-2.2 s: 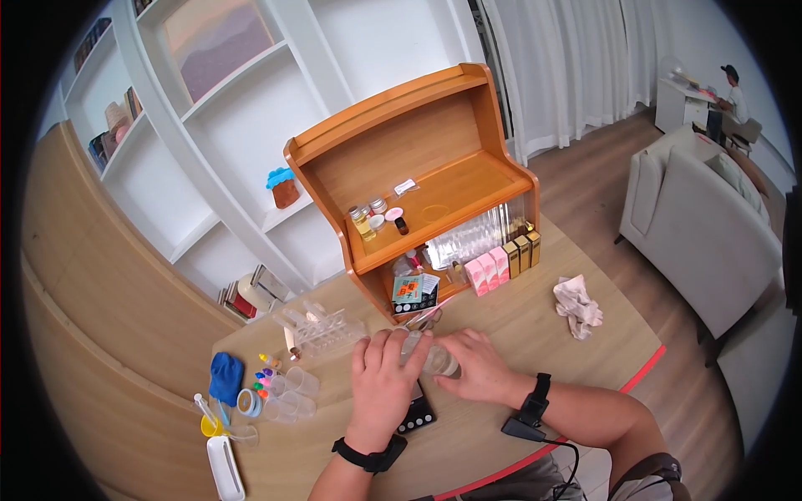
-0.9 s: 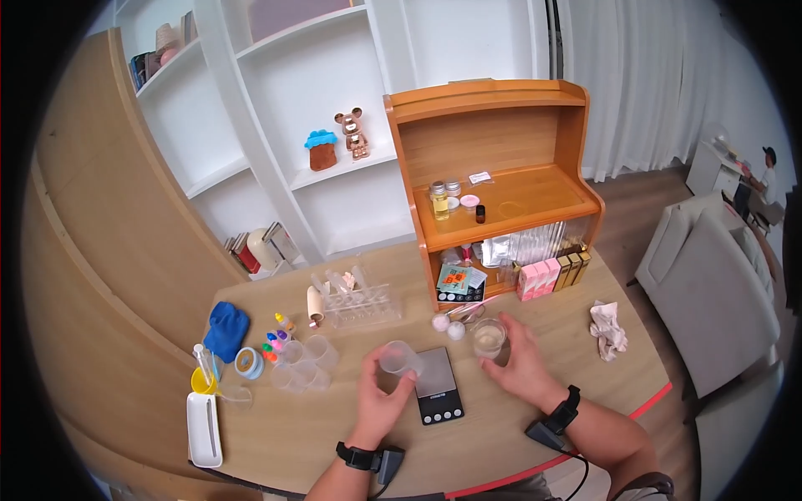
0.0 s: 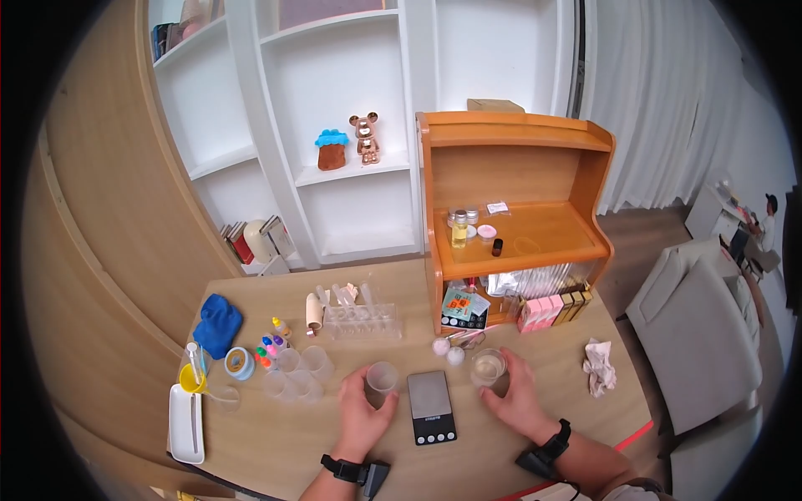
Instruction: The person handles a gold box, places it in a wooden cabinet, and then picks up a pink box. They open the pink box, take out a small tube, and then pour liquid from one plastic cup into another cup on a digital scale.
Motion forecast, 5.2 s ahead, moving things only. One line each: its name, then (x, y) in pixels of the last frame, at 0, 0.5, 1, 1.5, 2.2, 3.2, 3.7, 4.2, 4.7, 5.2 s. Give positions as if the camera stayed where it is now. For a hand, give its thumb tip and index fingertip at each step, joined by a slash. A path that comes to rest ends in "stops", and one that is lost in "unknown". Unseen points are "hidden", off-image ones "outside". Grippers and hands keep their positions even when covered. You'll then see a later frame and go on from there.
translucent plastic measuring cup: (381, 382) (384, 378) (384, 378) (384, 378) (386, 379) (398, 384) (408, 389) (411, 391) (418, 385) (418, 386)
left hand: (394, 394)/(373, 370) (438, 445)/(422, 383) (457, 444)/(454, 415) (447, 442)/(447, 415) (396, 393)/(368, 358) (411, 399)/(393, 370) (418, 406)/(400, 377) (419, 406)/(401, 376) (426, 401)/(408, 371) (432, 410)/(414, 367)
right hand: (483, 391)/(503, 349) (483, 389)/(504, 348) (481, 388)/(503, 347) (481, 388)/(504, 348) (482, 387)/(505, 347) (481, 386)/(502, 347) (480, 388)/(501, 349) (483, 389)/(507, 349) (459, 443)/(464, 401) (441, 438)/(450, 382)

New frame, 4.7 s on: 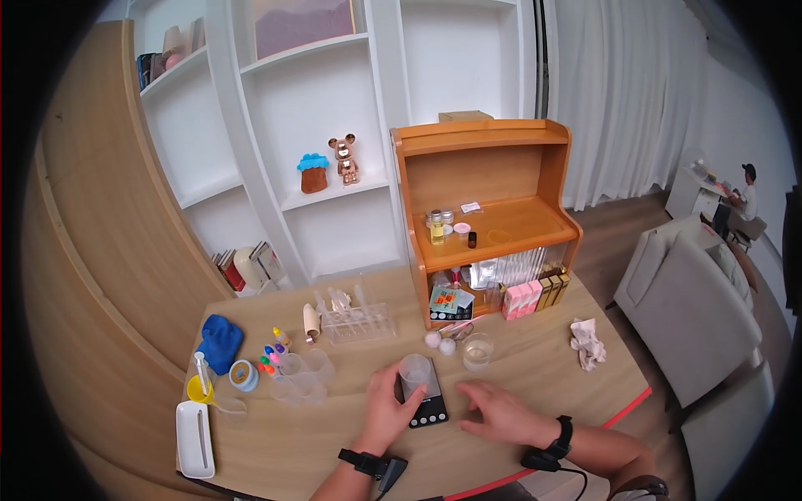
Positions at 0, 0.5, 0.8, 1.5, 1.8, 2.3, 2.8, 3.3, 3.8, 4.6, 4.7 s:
clear plastic cup of liquid: (476, 352) (476, 352) (476, 352) (476, 352) (477, 352) (473, 352) (472, 351) (469, 356) (446, 356) stops
left hand: (424, 390)/(404, 362) (430, 398)/(409, 359) (421, 399)/(399, 361) (420, 400)/(399, 365) (421, 398)/(401, 363) (417, 395)/(400, 363) (413, 423)/(392, 359) (423, 399)/(396, 358) (423, 393)/(404, 365) unknown
right hand: (461, 425)/(460, 385) (443, 424)/(444, 368) (440, 423)/(441, 369) (480, 382)/(492, 341) (471, 380)/(484, 341) (467, 372)/(474, 340) (470, 371)/(477, 336) (462, 375)/(469, 342) (448, 379)/(452, 339) (449, 380)/(447, 344) (448, 382)/(449, 345)

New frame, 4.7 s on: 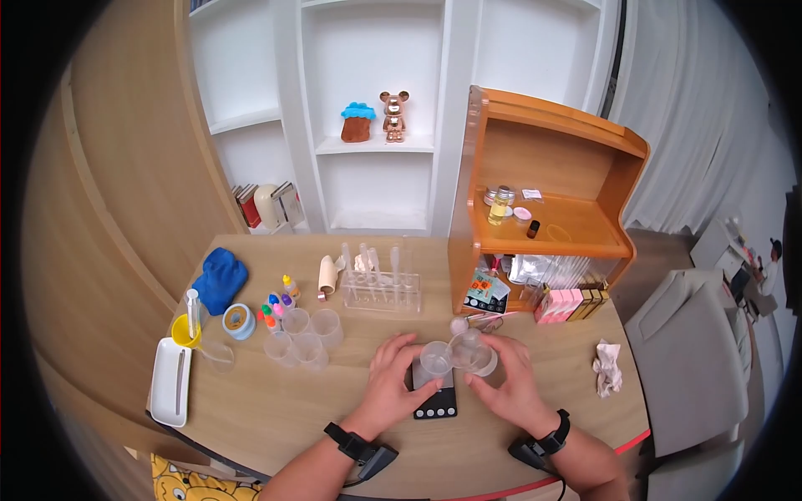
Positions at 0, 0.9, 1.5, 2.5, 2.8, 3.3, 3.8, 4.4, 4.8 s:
clear plastic cup of liquid: (474, 354) (500, 348) (501, 347) (478, 356) (479, 355) (477, 355) (485, 352) (487, 356) (481, 354)
left hand: (437, 384)/(427, 351) (417, 415)/(421, 342) (427, 408)/(422, 341) unknown
right hand: (470, 378)/(483, 339) (491, 367)/(506, 335) (488, 367)/(502, 336) (474, 377)/(484, 337) (476, 377)/(484, 337) (471, 379)/(487, 344) (475, 374)/(493, 341) (473, 375)/(490, 342) (469, 378)/(487, 341)

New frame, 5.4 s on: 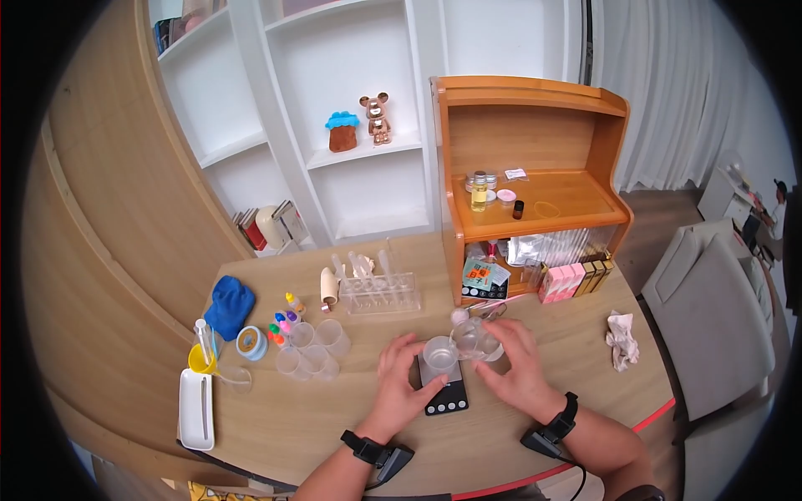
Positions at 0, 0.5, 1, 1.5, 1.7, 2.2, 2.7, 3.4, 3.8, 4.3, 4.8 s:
clear plastic cup of liquid: (477, 341) (478, 341) (480, 343) (490, 341) (485, 340) (479, 340) (478, 339) (483, 347) (493, 344) stops

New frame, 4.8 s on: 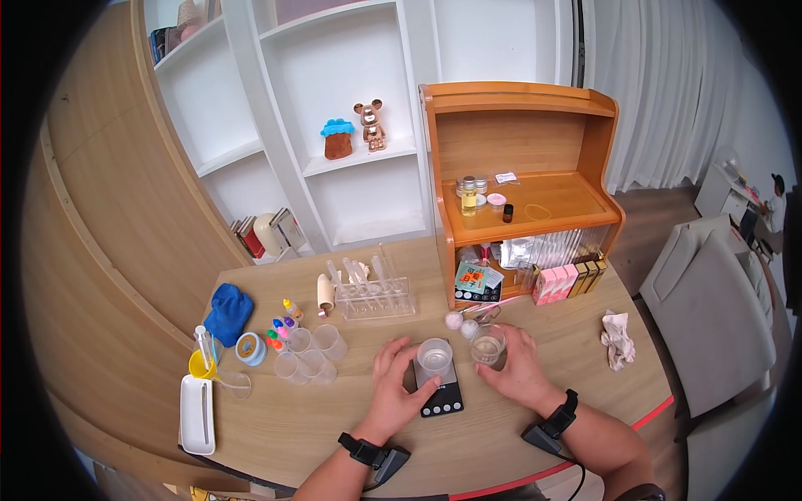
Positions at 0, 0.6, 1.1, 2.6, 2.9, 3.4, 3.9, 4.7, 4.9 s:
translucent plastic measuring cup: (434, 358) (434, 358) (434, 359) (432, 358) (431, 358) (436, 355) (444, 349) (456, 351) (454, 352)
left hand: (435, 381)/(422, 350) (439, 380)/(422, 348) (438, 381)/(423, 350) (435, 381)/(422, 351) (436, 380)/(422, 351) (437, 377)/(420, 348) (436, 371)/(432, 343) (447, 376)/(450, 339) (448, 377)/(445, 341)

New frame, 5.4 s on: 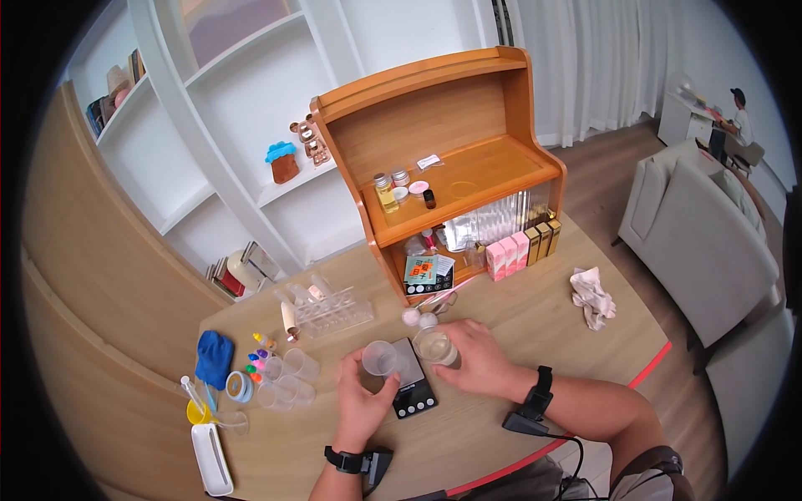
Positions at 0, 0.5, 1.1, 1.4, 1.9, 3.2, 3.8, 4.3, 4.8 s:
left hand: (397, 378)/(374, 352) (406, 379)/(383, 353) (406, 378)/(384, 350) (409, 377)/(385, 350) (409, 377)/(384, 350) (409, 377)/(384, 348) (409, 378)/(383, 348) (378, 376)/(360, 368) (360, 370)/(359, 393)
right hand: (436, 367)/(436, 330) (434, 364)/(435, 320) (432, 367)/(427, 327) (433, 370)/(429, 328) (434, 368)/(426, 327) (432, 368)/(422, 326) (441, 363)/(438, 327) (442, 362)/(447, 311) (441, 364)/(448, 309)

